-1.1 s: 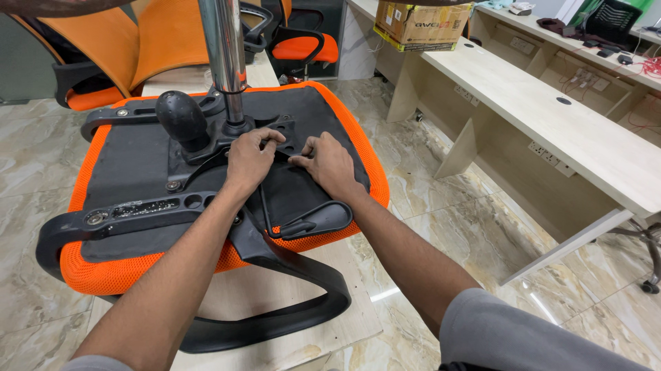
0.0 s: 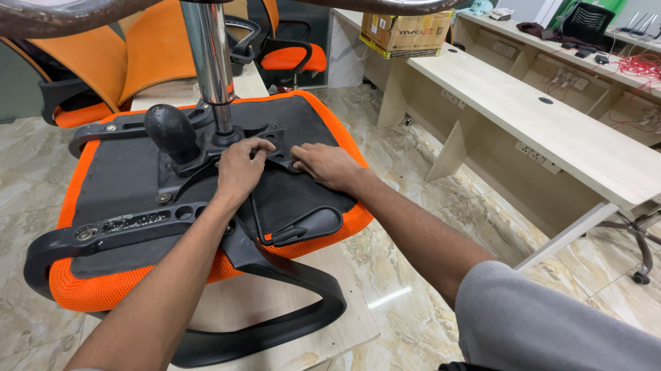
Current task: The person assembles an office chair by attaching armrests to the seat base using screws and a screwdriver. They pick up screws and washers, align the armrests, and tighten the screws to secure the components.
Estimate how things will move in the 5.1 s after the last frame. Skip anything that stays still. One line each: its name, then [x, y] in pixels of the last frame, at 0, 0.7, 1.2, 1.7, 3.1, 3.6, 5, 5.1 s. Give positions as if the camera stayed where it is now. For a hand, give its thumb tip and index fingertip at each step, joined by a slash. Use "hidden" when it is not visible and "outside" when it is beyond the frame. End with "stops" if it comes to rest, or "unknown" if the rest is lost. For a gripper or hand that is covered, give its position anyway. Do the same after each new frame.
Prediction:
right hand: [294, 167]/[299, 160] [286, 161]/[301, 161] [284, 178]/[302, 163] [297, 169]/[293, 163] [288, 169]/[294, 159] [282, 168]/[302, 164] [299, 167]/[298, 160] [295, 167]/[297, 158]

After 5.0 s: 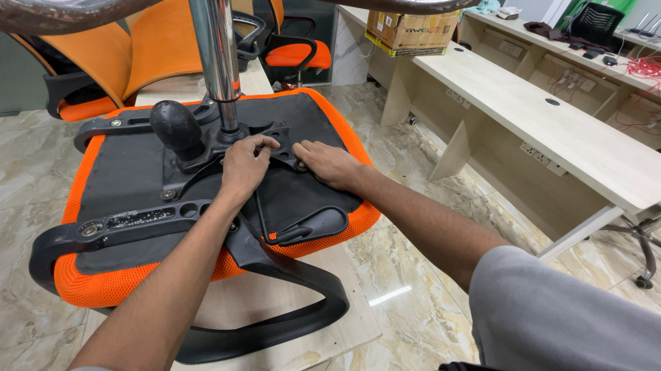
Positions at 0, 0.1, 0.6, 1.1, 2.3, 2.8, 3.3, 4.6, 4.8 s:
right hand: [304, 165]/[303, 158] [300, 165]/[302, 156] [299, 173]/[294, 158] [288, 178]/[312, 164] [291, 162]/[306, 168] [307, 168]/[303, 159] [298, 167]/[306, 162] [294, 167]/[306, 164] [292, 164]/[307, 167]

